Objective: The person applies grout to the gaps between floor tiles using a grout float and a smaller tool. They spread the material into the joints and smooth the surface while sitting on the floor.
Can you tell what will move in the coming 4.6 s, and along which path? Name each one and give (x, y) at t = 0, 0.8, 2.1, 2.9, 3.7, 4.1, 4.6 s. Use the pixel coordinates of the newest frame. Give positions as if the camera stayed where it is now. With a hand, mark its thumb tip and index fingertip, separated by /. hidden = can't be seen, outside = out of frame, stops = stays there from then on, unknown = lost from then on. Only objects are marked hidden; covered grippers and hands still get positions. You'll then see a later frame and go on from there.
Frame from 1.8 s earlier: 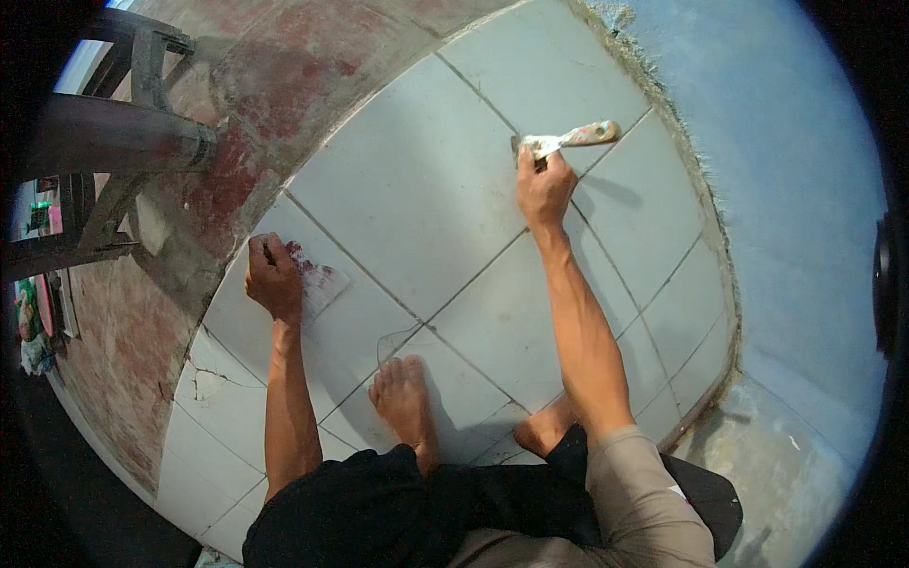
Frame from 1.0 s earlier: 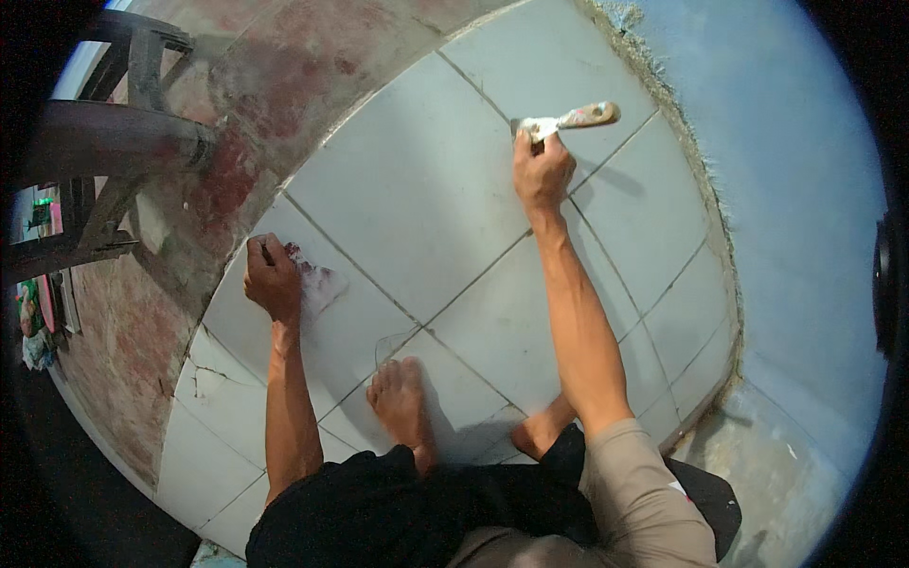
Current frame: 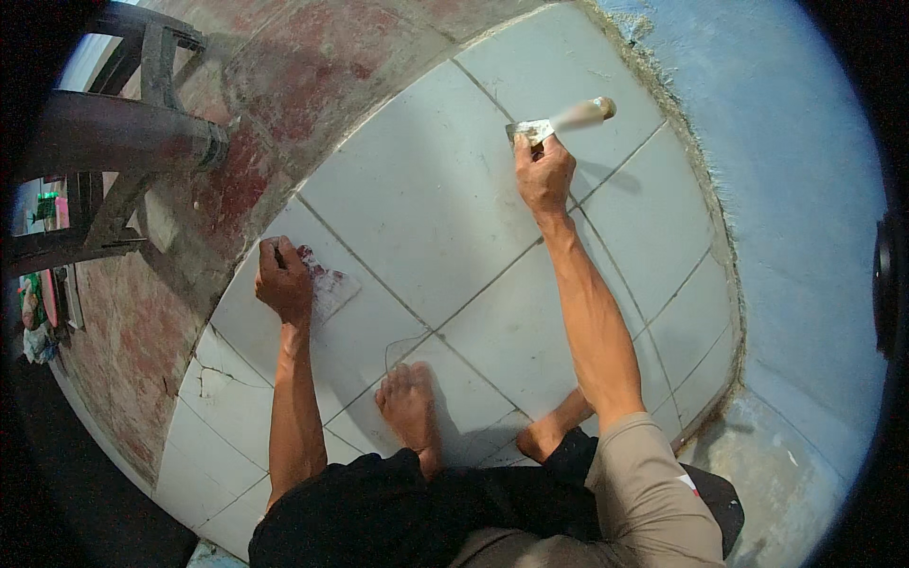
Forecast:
putty knife with wooden handle: (557, 124) (551, 146) (555, 214) (548, 214) (551, 177) (510, 180) (560, 142)
clear plastic bag of dark red grout: (317, 277) (317, 278) (316, 276) (314, 278) (316, 278) (321, 281) (338, 251)
left hand: (283, 240)/(283, 244) (282, 240)/(282, 244) (282, 239)/(284, 244) (279, 238)/(279, 245) (282, 243)/(282, 247) (305, 257)/(299, 256) (314, 227)/(305, 229)
right hand: (512, 143)/(518, 154) (515, 162)/(522, 170) (526, 219)/(535, 235) (515, 223)/(522, 232) (510, 188)/(514, 196) (476, 194)/(485, 202) (514, 150)/(521, 154)

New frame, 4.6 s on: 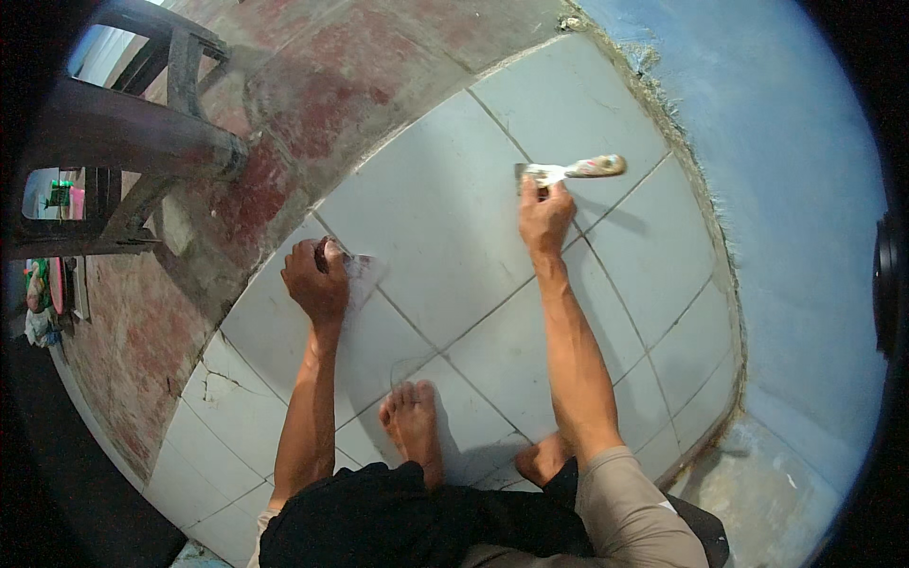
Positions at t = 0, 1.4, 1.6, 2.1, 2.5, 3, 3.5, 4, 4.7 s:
putty knife with wooden handle: (568, 170) (513, 99) (530, 92) (498, 76) (510, 75) (586, 86) (558, 89) (547, 92) (540, 80)
right hand: (524, 178)/(530, 181) (495, 113)/(506, 120) (489, 109)/(499, 115) (463, 102)/(472, 113) (473, 105)/(485, 116) (539, 97)/(546, 106) (529, 106)/(535, 111) (524, 106)/(531, 114) (517, 95)/(526, 102)

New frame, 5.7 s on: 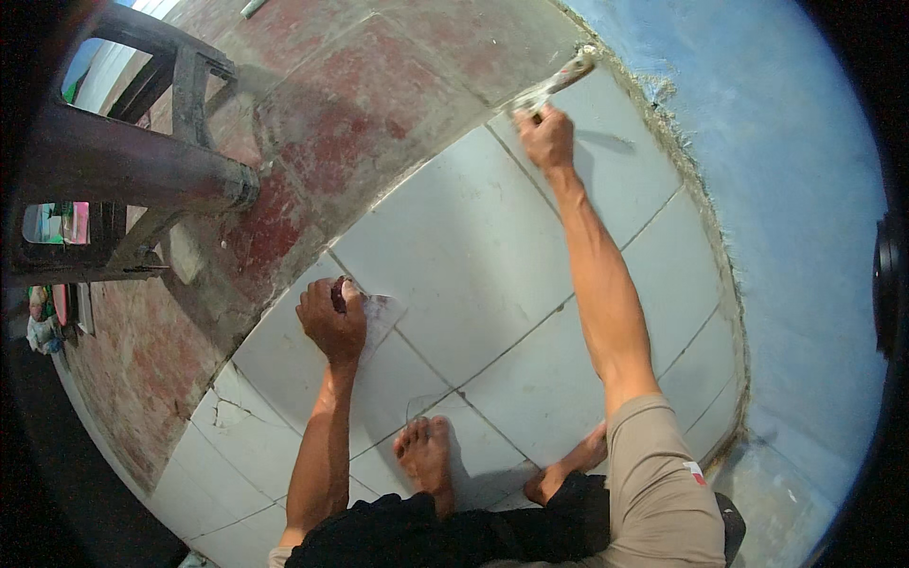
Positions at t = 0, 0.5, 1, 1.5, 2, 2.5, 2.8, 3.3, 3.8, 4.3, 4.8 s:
putty knife with wooden handle: (551, 87) (574, 112) (596, 144) (613, 149) (620, 185) (620, 210) (616, 224) (631, 240) (639, 245) (636, 231) (599, 263)
right hand: (525, 107)/(536, 118) (542, 134)/(550, 142) (558, 166)/(566, 175) (565, 167)/(568, 171) (581, 202)/(584, 208) (589, 222)/(592, 225) (590, 236)/(591, 239) (607, 252)/(607, 256) (613, 254)/(614, 257) (593, 246)/(593, 249) (554, 280)/(559, 293)

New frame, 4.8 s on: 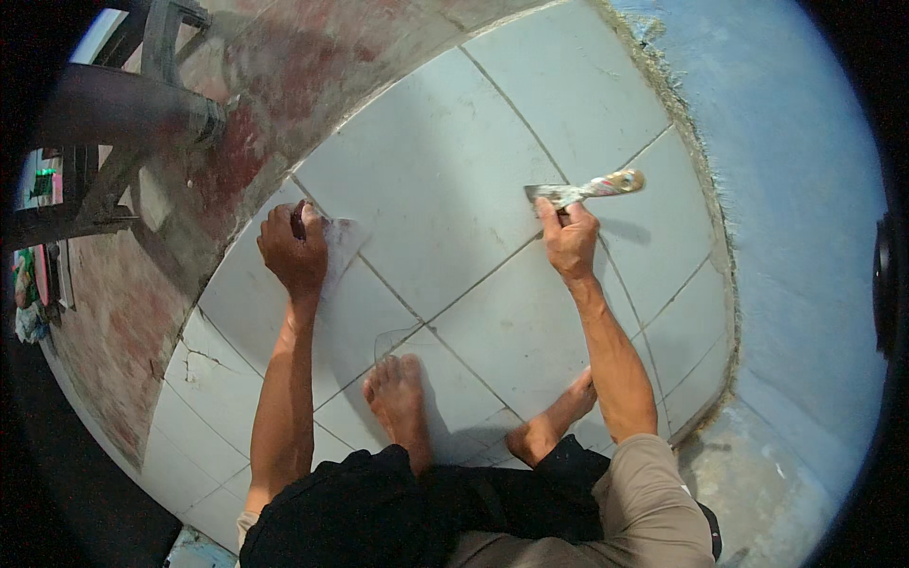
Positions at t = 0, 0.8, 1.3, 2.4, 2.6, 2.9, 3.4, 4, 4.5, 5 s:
putty knife with wooden handle: (582, 192) (567, 223) (550, 213) (490, 204) (504, 185) (489, 185) (468, 173) (549, 146) (518, 139) (512, 138)
right hand: (533, 208)/(538, 222) (511, 237)/(517, 247) (494, 225)/(500, 239) (461, 209)/(469, 216) (468, 195)/(475, 205) (462, 193)/(467, 199) (440, 192)/(449, 204) (492, 156)/(495, 171) (466, 155)/(472, 164) (487, 145)/(490, 155)

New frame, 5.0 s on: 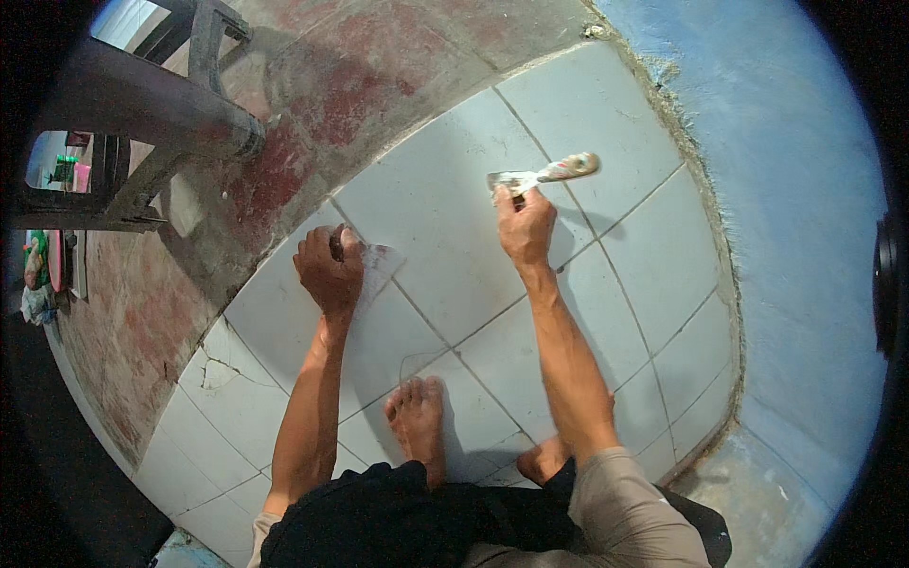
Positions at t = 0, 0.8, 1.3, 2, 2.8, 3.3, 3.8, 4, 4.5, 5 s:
putty knife with wooden handle: (540, 176) (509, 165) (490, 170) (513, 144) (482, 144) (464, 163) (481, 148) (531, 133) (482, 126) (458, 135)
right hand: (516, 182)/(518, 192) (486, 176)/(494, 191) (456, 191)/(466, 205) (502, 156)/(507, 164) (468, 159)/(477, 170) (463, 170)/(473, 181) (451, 173)/(463, 185) (489, 152)/(496, 165) (477, 135)/(486, 152) (448, 150)/(461, 166)

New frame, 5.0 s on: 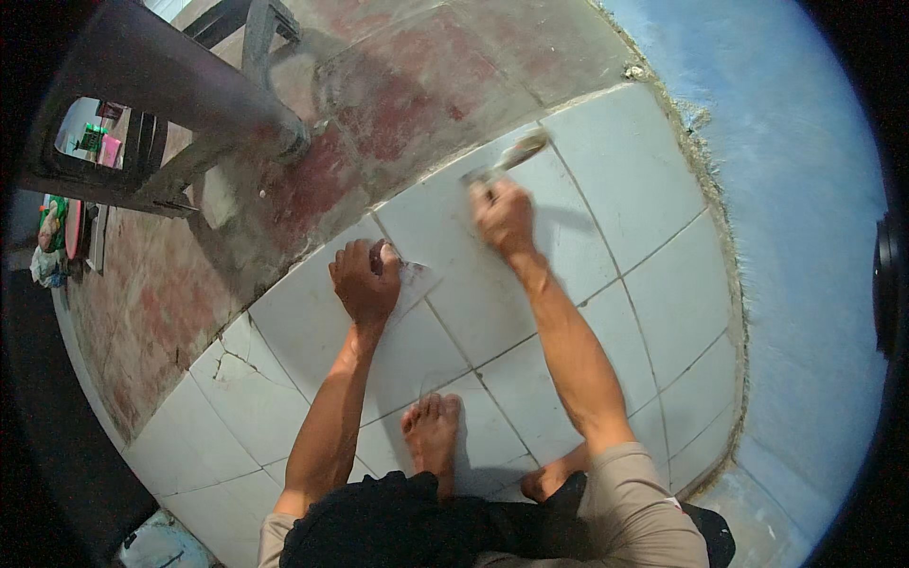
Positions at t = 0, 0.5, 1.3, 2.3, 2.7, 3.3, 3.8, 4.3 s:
putty knife with wooden handle: (501, 165) (565, 127) (510, 138) (426, 174) (437, 161) (501, 137) (458, 177) (482, 182)
right hand: (491, 178)/(501, 195) (525, 141)/(532, 154) (479, 158)/(486, 172) (429, 189)/(444, 201) (413, 201)/(427, 203) (463, 167)/(479, 182) (454, 191)/(472, 204) (471, 200)/(481, 209)

